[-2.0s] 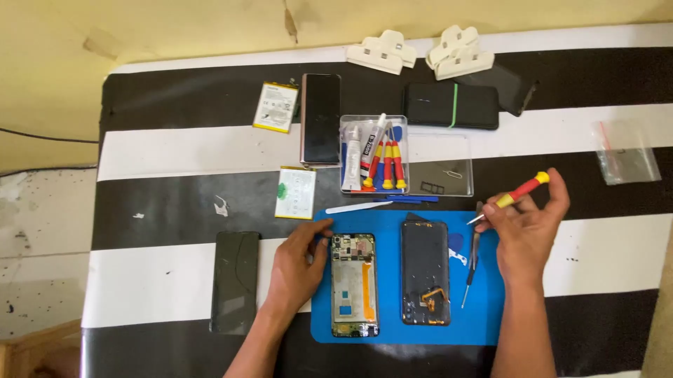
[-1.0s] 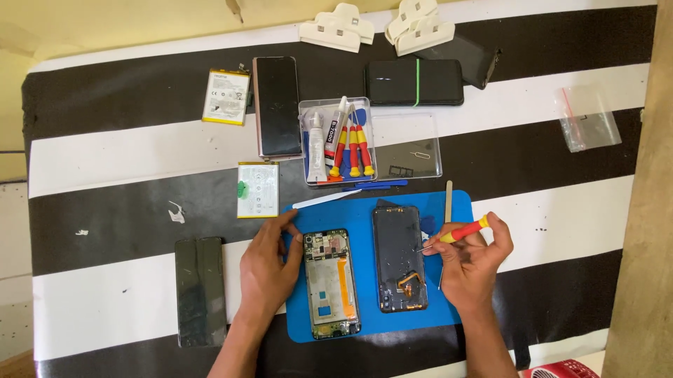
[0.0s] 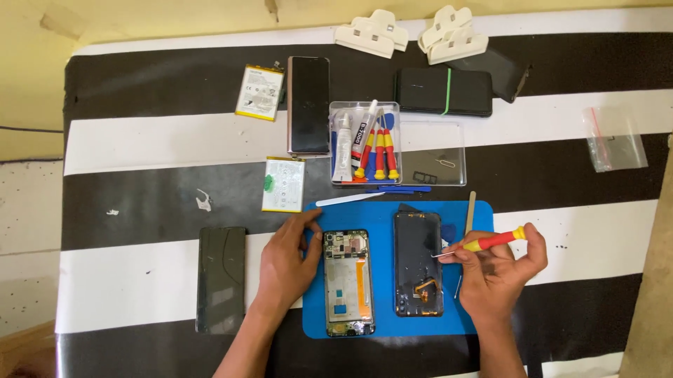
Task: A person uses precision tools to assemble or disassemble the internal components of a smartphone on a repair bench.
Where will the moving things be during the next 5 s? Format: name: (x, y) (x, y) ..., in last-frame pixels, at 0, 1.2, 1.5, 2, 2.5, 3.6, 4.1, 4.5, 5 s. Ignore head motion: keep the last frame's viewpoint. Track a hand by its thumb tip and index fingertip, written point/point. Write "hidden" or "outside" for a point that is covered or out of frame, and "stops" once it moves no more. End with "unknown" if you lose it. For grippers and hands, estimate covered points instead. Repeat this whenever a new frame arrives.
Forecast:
red and yellow precision screwdriver: (487, 243) (362, 199) stops
left hand: (319, 236)/(320, 212) (314, 245)/(325, 219) stops
right hand: (459, 250)/(519, 226) (348, 215)/(378, 169) stops

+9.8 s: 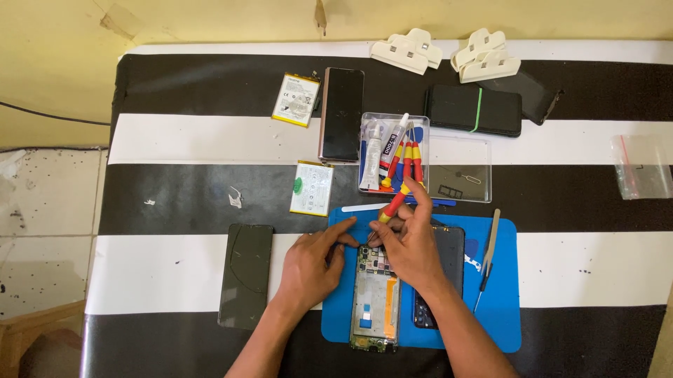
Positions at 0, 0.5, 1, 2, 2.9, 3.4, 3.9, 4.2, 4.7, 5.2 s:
left hand: (337, 248)/(355, 222) (338, 248)/(355, 222) (337, 248)/(356, 222) (342, 248)/(353, 219) (343, 247)/(350, 218) (344, 248)/(349, 217) (351, 247)/(350, 213) stops

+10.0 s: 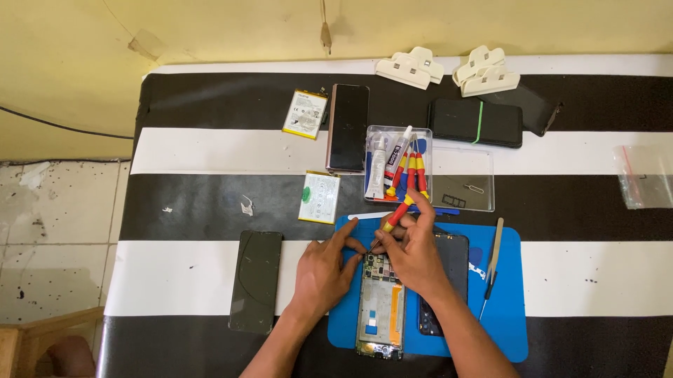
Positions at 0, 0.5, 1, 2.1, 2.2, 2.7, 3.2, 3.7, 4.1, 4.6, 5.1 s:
red and yellow precision screwdriver: (395, 216) (396, 216) (397, 215) (398, 219) (397, 219) (396, 218) (380, 238) (376, 245) stops
left hand: (358, 255)/(355, 221) (357, 258)/(354, 222) (356, 257)/(365, 230) (361, 255)/(361, 254) (361, 255)/(361, 253) (361, 255)/(361, 254) (360, 255)/(361, 254) (360, 256)/(360, 256) (361, 255)/(360, 255) (355, 251)/(359, 240) (356, 251)/(361, 241)
right hand: (378, 236)/(405, 190) (381, 234)/(406, 190) (379, 235)/(405, 189) (379, 237)/(407, 194) (378, 237)/(405, 194) (377, 238)/(405, 196) (377, 252)/(385, 221) (375, 256)/(379, 232) (366, 260)/(378, 237) (374, 257)/(373, 237) (368, 259)/(375, 238)

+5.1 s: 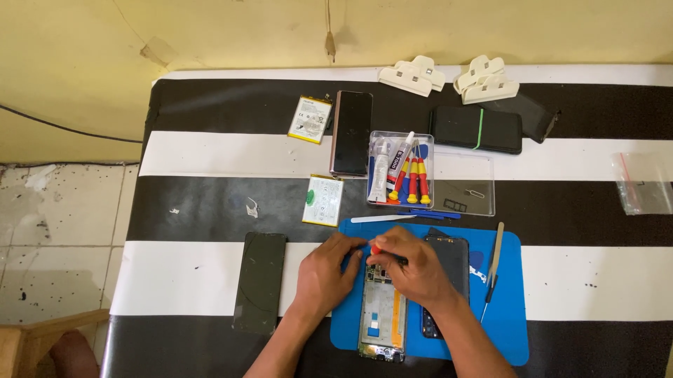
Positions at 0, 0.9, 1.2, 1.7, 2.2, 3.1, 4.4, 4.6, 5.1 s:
red and yellow precision screwdriver: (375, 249) (378, 246) (379, 243) (378, 244) (374, 248) (374, 248) (343, 232) (344, 230) (352, 231)
left hand: (359, 253)/(364, 244) (358, 252)/(362, 247) (358, 252)/(366, 245) (358, 253)/(366, 244) (366, 255)/(371, 242) (374, 253)/(372, 237) (352, 243)/(350, 228) (346, 241)/(348, 222) (355, 243)/(356, 225)
right hand: (371, 261)/(379, 240) (379, 249)/(374, 230) (375, 253)/(380, 232) (380, 248)/(379, 231) (373, 260)/(375, 239) (371, 258)/(373, 236) (390, 245)/(390, 239) (470, 239)/(474, 235) (498, 261)/(505, 268)

